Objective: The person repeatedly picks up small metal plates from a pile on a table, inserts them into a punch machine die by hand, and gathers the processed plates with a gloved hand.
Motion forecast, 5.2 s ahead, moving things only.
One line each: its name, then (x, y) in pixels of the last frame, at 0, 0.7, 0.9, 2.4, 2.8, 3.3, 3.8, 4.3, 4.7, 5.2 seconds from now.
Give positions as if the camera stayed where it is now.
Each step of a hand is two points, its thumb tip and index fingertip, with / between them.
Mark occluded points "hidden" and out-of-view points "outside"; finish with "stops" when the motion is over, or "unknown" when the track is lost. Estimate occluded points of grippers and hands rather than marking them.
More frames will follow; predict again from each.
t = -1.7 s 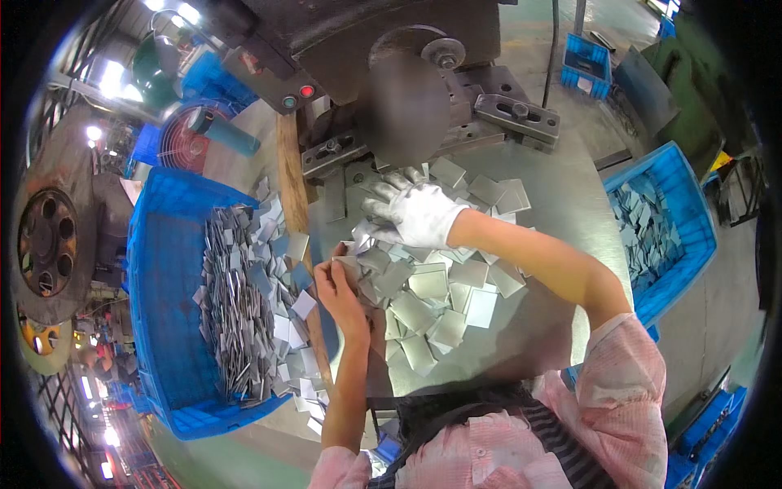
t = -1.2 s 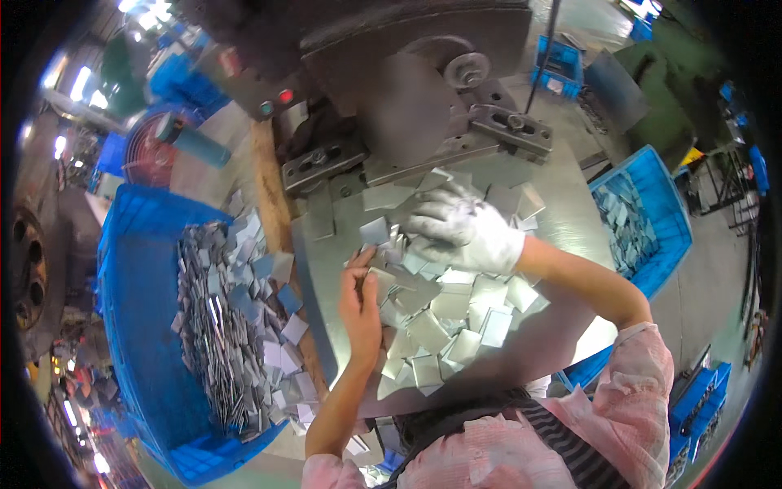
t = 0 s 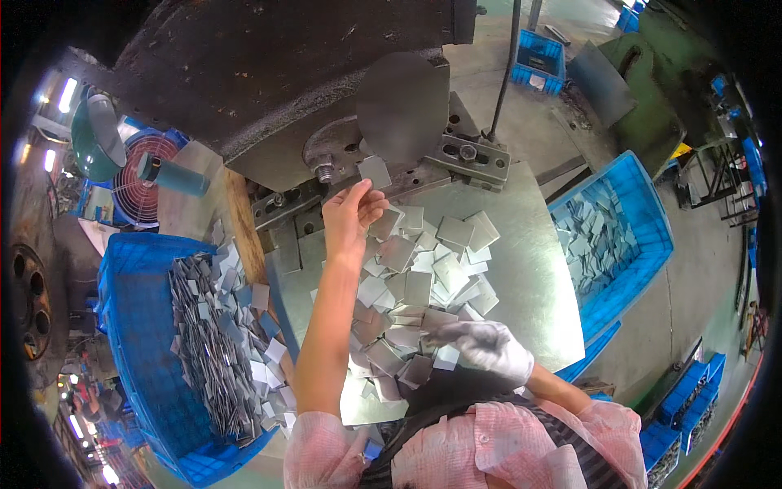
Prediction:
small stack of metal plates: (374, 172) hidden hidden (498, 295) (482, 288) (417, 208) (482, 282) (473, 300) (471, 301) (493, 289)
small square metal plate: hidden (367, 248) (363, 250) (371, 174) (371, 174) (395, 177) hidden hidden hidden hidden
small square metal plate: hidden hidden hidden (395, 241) (397, 249) (366, 245) (368, 175) (369, 170) (373, 174) (373, 174)
left hand: (366, 182)/(368, 188) (361, 245)/(351, 241) (369, 262)/(353, 241) (402, 245)/(385, 226) (395, 262)/(393, 234) (354, 244)/(353, 252) (362, 181)/(372, 190) (363, 174)/(376, 182) (362, 168)/(378, 195) (401, 262)/(390, 228)
right hand: (454, 348)/(439, 335) (479, 314)/(460, 312) (466, 326)/(453, 322) (502, 270)/(483, 269) (482, 260)/(464, 262) (407, 175)/(399, 171) (481, 255)/(470, 256) (472, 273)/(464, 279) (471, 273)/(463, 280) (499, 260)/(491, 268)

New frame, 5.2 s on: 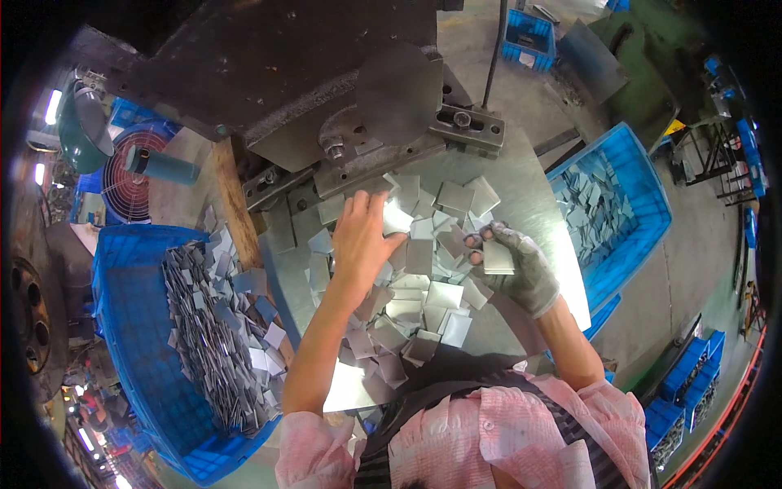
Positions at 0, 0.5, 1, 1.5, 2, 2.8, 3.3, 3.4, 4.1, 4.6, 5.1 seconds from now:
small stack of metal plates: (497, 257) (402, 173) (482, 247) (486, 242) (398, 163) (480, 244) (495, 251) (501, 256) (498, 318) (477, 312) (509, 319)
small square metal plate: (396, 218) (352, 231) (365, 137) (367, 134) (368, 136) hidden hidden hidden hidden hidden hidden
small square metal plate: hidden hidden (389, 225) (389, 225) (369, 225) (338, 141) (349, 141) (352, 140) (368, 140) stops
left hand: (400, 234)/(387, 199) (364, 230)/(357, 221) (362, 146)/(370, 153) (388, 230)/(371, 214) (366, 236)/(361, 240) (343, 151)/(351, 163) (371, 264)/(369, 248) (377, 374)/(383, 362) (372, 362)/(363, 354) (354, 310)/(347, 302) (360, 320)/(355, 310)
right hand: (501, 227)/(494, 235) (389, 138)/(385, 139) (479, 220)/(466, 220) (491, 209)/(478, 219) (383, 130)/(379, 137) (483, 209)/(470, 211) (495, 219)/(487, 228) (503, 223)/(493, 231) (497, 291)/(493, 299) (480, 280)/(476, 289) (516, 290)/(507, 297)

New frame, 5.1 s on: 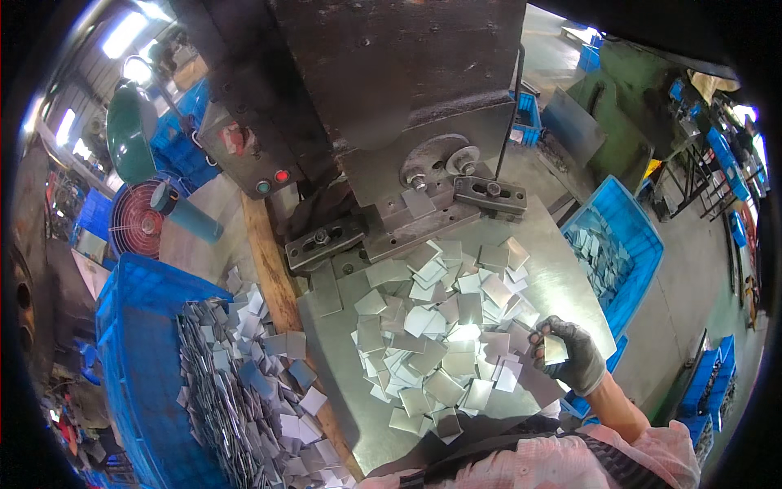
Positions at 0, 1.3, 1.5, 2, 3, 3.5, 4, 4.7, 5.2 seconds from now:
small stack of metal plates: (555, 350) (558, 311) (555, 305) (486, 260) (440, 232) (524, 289) (539, 295) (472, 242) (524, 295)
small square metal plate: hidden (382, 476) (414, 338) (414, 280) (402, 229) (411, 204) (412, 205) (447, 213) hidden
small square metal plate: hidden hidden hidden (445, 274) (445, 274) (445, 274) (442, 276) (411, 216) (412, 206)
left hand: (388, 390)/(382, 382) (401, 466)/(402, 470) (416, 333)/(426, 338) (410, 287)/(411, 295) (394, 239)/(398, 248) (405, 208)/(410, 215) (437, 291)/(435, 272) (400, 226)/(401, 230) (397, 219)/(405, 228)
right hand: (557, 323)/(550, 331) (554, 284)/(550, 292) (552, 279)/(547, 286) (483, 231)/(470, 242) (431, 203)/(427, 200) (524, 256)/(513, 263) (537, 263)/(532, 274) (465, 209)/(455, 211) (522, 264)/(514, 274)

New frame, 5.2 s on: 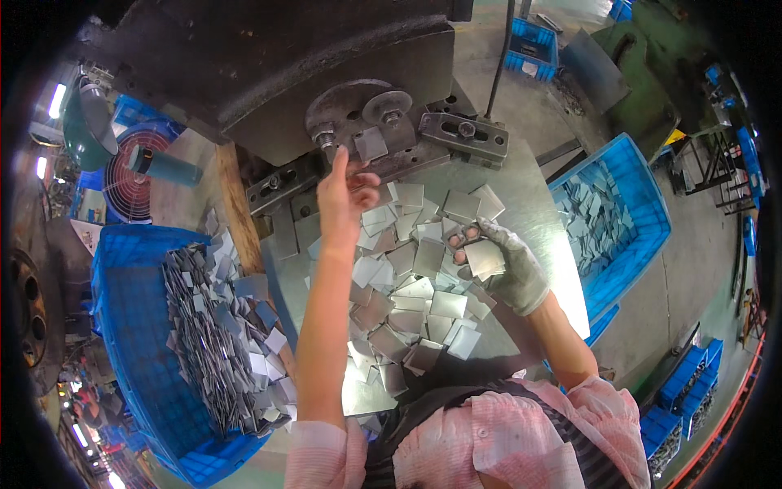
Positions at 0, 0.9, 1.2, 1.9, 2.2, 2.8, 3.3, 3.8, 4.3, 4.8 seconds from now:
small stack of metal plates: (484, 258) (394, 175) (468, 222) (480, 260) (487, 258) (419, 189) (475, 257) (488, 266) (399, 175) (479, 246)
small square metal plate: (370, 144) (373, 144) (445, 192) hidden hidden hidden hidden hidden hidden hidden
small square metal plate: (378, 219) (377, 210) (364, 191) (371, 147) (371, 147) (396, 150) hidden hidden hidden hidden
small square metal plate: hidden hidden (381, 199) (381, 199) (376, 198) (353, 186) (369, 142) (371, 143) (375, 142) hidden
small square metal plate: hidden hidden hidden hidden hidden (381, 221) (381, 221) (382, 220) (345, 176) (370, 141)
left hand: (351, 159)/(362, 168) (375, 226)/(360, 214) (352, 198)/(354, 206) (355, 181)/(348, 179) (377, 222)/(368, 199) (340, 193)/(346, 200) (358, 148)/(362, 156) (388, 228)/(369, 208) (332, 193)/(336, 201) (366, 150)/(375, 159)
right hand: (487, 222)/(475, 233) (382, 145)/(377, 149) (464, 187)/(447, 183) (483, 228)/(476, 237) (489, 229)/(483, 237) (413, 156)/(404, 156) (476, 227)/(468, 232) (490, 233)/(484, 240) (391, 140)/(383, 143) (483, 210)/(474, 218)

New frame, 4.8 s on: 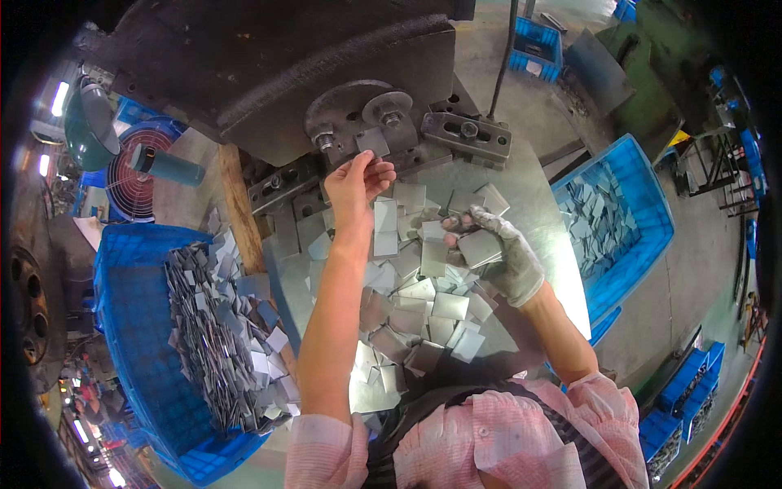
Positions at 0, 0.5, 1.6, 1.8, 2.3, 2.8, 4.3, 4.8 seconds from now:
small stack of metal plates: (479, 248) (490, 265) (489, 256) (487, 260) (440, 217) (617, 186) hidden hidden
small square metal plate: (385, 216) (387, 214) (373, 144) (374, 142) (375, 141) (375, 141) (375, 141) (476, 191)
small square metal plate: hidden hidden (385, 214) (385, 214) (391, 210) (374, 202) (364, 225) (372, 147)
left hand: (368, 152)/(377, 161) (391, 225)/(370, 221) (363, 152)/(368, 157) (364, 152)/(369, 156) (388, 205)/(371, 216) (366, 215)/(354, 215) (365, 239)/(351, 239) (362, 160)/(367, 164)
right hand: (484, 213)/(474, 221) (493, 228)/(486, 241) (488, 227)/(484, 232) (489, 226)/(485, 236) (453, 186)/(431, 191) (630, 175)/(617, 170) (456, 181)/(430, 192) (490, 179)/(475, 174)

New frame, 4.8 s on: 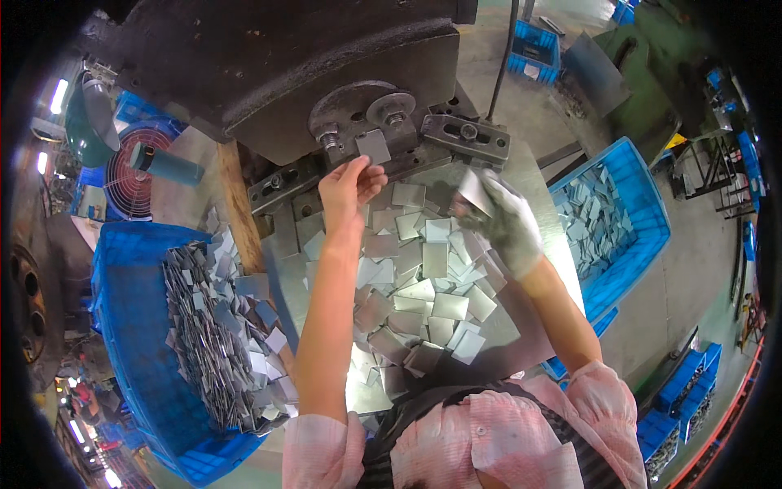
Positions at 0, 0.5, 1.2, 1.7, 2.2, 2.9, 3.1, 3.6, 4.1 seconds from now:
small square metal plate: (477, 192) (498, 249) (447, 221) (464, 247) (463, 248) (445, 219) (467, 233) (455, 258) (430, 228)
small square metal plate: hidden (385, 244) (379, 243) (374, 150) (375, 143) (372, 140) (372, 140) hidden hidden
small square metal plate: hidden hidden hidden (382, 238) (382, 238) (381, 235) (376, 189) (375, 141) (370, 148)
left hand: (363, 160)/(368, 163) (365, 152)/(368, 156) (373, 259)/(367, 238) (366, 163)/(369, 165) (368, 150)/(369, 155) (382, 246)/(370, 241) (363, 196)/(363, 203) (365, 151)/(370, 153) (360, 159)/(365, 162)
right hand: (491, 180)/(475, 175) (500, 227)/(486, 224) (462, 196)/(437, 206) (470, 220)/(449, 217) (472, 218)/(448, 219) (450, 180)/(434, 184) (474, 195)/(457, 200) (459, 218)/(444, 224) (443, 184)/(418, 189)

